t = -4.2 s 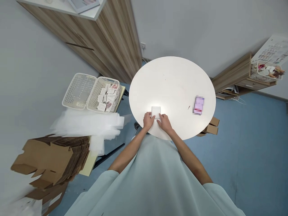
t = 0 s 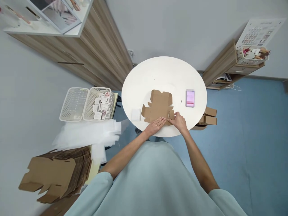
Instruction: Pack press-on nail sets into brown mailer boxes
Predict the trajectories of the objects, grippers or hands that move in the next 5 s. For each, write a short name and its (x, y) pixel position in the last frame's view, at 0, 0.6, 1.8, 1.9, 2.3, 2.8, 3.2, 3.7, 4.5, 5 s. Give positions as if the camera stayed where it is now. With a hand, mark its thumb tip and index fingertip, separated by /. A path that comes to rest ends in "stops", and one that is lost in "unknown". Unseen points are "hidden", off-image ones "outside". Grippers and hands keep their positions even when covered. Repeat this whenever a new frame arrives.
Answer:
left hand: (160, 124)/(167, 121) (156, 126)/(157, 120) (147, 121)/(147, 111) (147, 121)/(149, 112) (146, 118)/(149, 114) (150, 117)/(148, 116) (152, 117)/(150, 117) (148, 118)/(149, 119) (148, 118)/(150, 119) (148, 116)/(146, 118)
right hand: (169, 119)/(174, 115) (177, 117)/(176, 116) (159, 125)/(163, 109) (160, 124)/(164, 108) (160, 121)/(164, 108) (160, 121)/(163, 108) (160, 122)/(163, 108) (166, 117)/(169, 110) (166, 116)/(167, 118) (167, 117)/(168, 118)

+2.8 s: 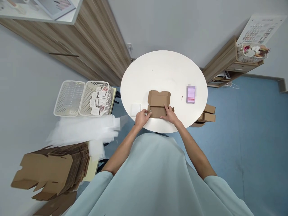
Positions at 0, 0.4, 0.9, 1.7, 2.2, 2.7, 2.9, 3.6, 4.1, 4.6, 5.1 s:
white foam-wrapped packet: (136, 110) (136, 110) (136, 110) (136, 110) (136, 110) (137, 110) (140, 107) (159, 110) stops
left hand: (150, 113)/(148, 112) (152, 112)/(150, 112) (149, 114)/(150, 115) (149, 114)/(150, 114) (148, 112)/(146, 113) (138, 112)/(132, 110) (136, 108)/(134, 106) (157, 109)/(153, 104) (155, 112)/(156, 110) (148, 101)/(144, 96) (150, 99)/(146, 92)
right hand: (160, 117)/(164, 104) (160, 118)/(163, 104) (167, 113)/(170, 106) (167, 112)/(167, 114) (167, 112)/(169, 114) (170, 112)/(170, 114) (170, 109)/(171, 108) (163, 108)/(164, 104) (163, 112)/(161, 111) (167, 101)/(168, 99) (167, 98)/(169, 94)

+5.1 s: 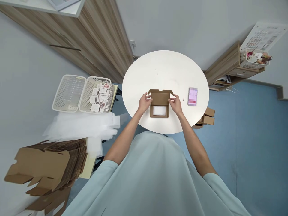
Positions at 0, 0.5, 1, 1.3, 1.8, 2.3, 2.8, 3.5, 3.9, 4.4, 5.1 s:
brown cardboard mailer box: (160, 104) (160, 111) (160, 113) (160, 114) (160, 112) (161, 114) (162, 115) (162, 114) (162, 116) (158, 123) (192, 119)
left hand: (152, 99)/(148, 92) (152, 115)/(152, 107) (150, 120)/(152, 115) (151, 123)/(152, 117) (150, 119)/(149, 113) (152, 117)/(152, 114) (153, 116)/(152, 112) (154, 114)/(153, 111) (154, 116)/(153, 112) (150, 126)/(150, 123) (182, 122)/(182, 119)
right hand: (169, 99)/(171, 95) (169, 116)/(168, 108) (169, 122)/(169, 116) (166, 124)/(167, 119) (168, 121)/(169, 117) (170, 119)/(169, 115) (172, 116)/(172, 113) (171, 115)/(171, 112) (171, 117)/(172, 114) (164, 131)/(164, 130) (201, 127)/(198, 125)

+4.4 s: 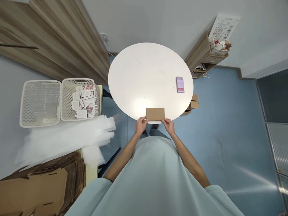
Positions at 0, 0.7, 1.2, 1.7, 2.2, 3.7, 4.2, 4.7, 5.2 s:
brown cardboard mailer box: (155, 114) (184, 104) (204, 103) (192, 102) (186, 102) hidden hidden hidden hidden
left hand: (148, 118)/(147, 117) (177, 108)/(175, 106) (198, 106)/(197, 104) (188, 105)/(187, 104) (183, 105)/(182, 104) (171, 118)/(170, 117) (132, 134)/(133, 132) (77, 130)/(83, 130) (42, 134)/(53, 134)
right hand: (163, 120)/(162, 119) (193, 108)/(190, 108) (212, 105)/(208, 106) (197, 104)/(196, 105) (191, 104)/(190, 105) (181, 108)/(179, 108) (146, 121)/(148, 120) (87, 112)/(94, 113) (82, 112)/(84, 114)

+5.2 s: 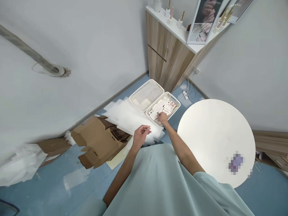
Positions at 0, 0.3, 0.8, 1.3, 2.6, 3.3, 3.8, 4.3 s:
card of dark press-on nails: (158, 115) (156, 116) (160, 120) (194, 147) (222, 165) (224, 171) (222, 164) (228, 169)
left hand: (150, 127)/(150, 128) (144, 125)/(145, 125) (153, 127)/(152, 125) (191, 145)/(188, 141) (221, 165)/(212, 157) (227, 174)/(223, 169) (223, 172)/(216, 155) (224, 169)/(217, 160)
right hand: (158, 115)/(157, 117) (157, 117)/(157, 117) (164, 120)/(165, 124) (203, 153)/(198, 154) (234, 170)/(226, 163) (234, 172)/(227, 165) (231, 169)/(226, 168) (241, 173)/(232, 169)

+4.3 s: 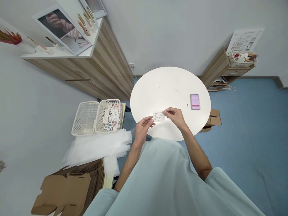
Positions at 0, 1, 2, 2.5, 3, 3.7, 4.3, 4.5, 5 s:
card of dark press-on nails: (158, 116) (155, 117) (158, 120) (153, 117) (153, 117) (149, 118) (146, 121) (144, 122) (133, 123)
left hand: (154, 120)/(152, 117) (160, 123)/(152, 114) (154, 123)/(157, 119) (156, 122)/(149, 114) (155, 122)/(149, 114) (146, 121)/(152, 120) (136, 122)/(136, 121) (129, 123)/(130, 122) (101, 129)/(103, 127)
right hand: (162, 112)/(164, 114) (158, 118)/(159, 120) (162, 116)/(162, 118) (159, 115)/(159, 117) (158, 116)/(158, 118) (150, 124)/(149, 119) (149, 125)/(147, 119) (148, 126)/(145, 120) (122, 124)/(120, 117)

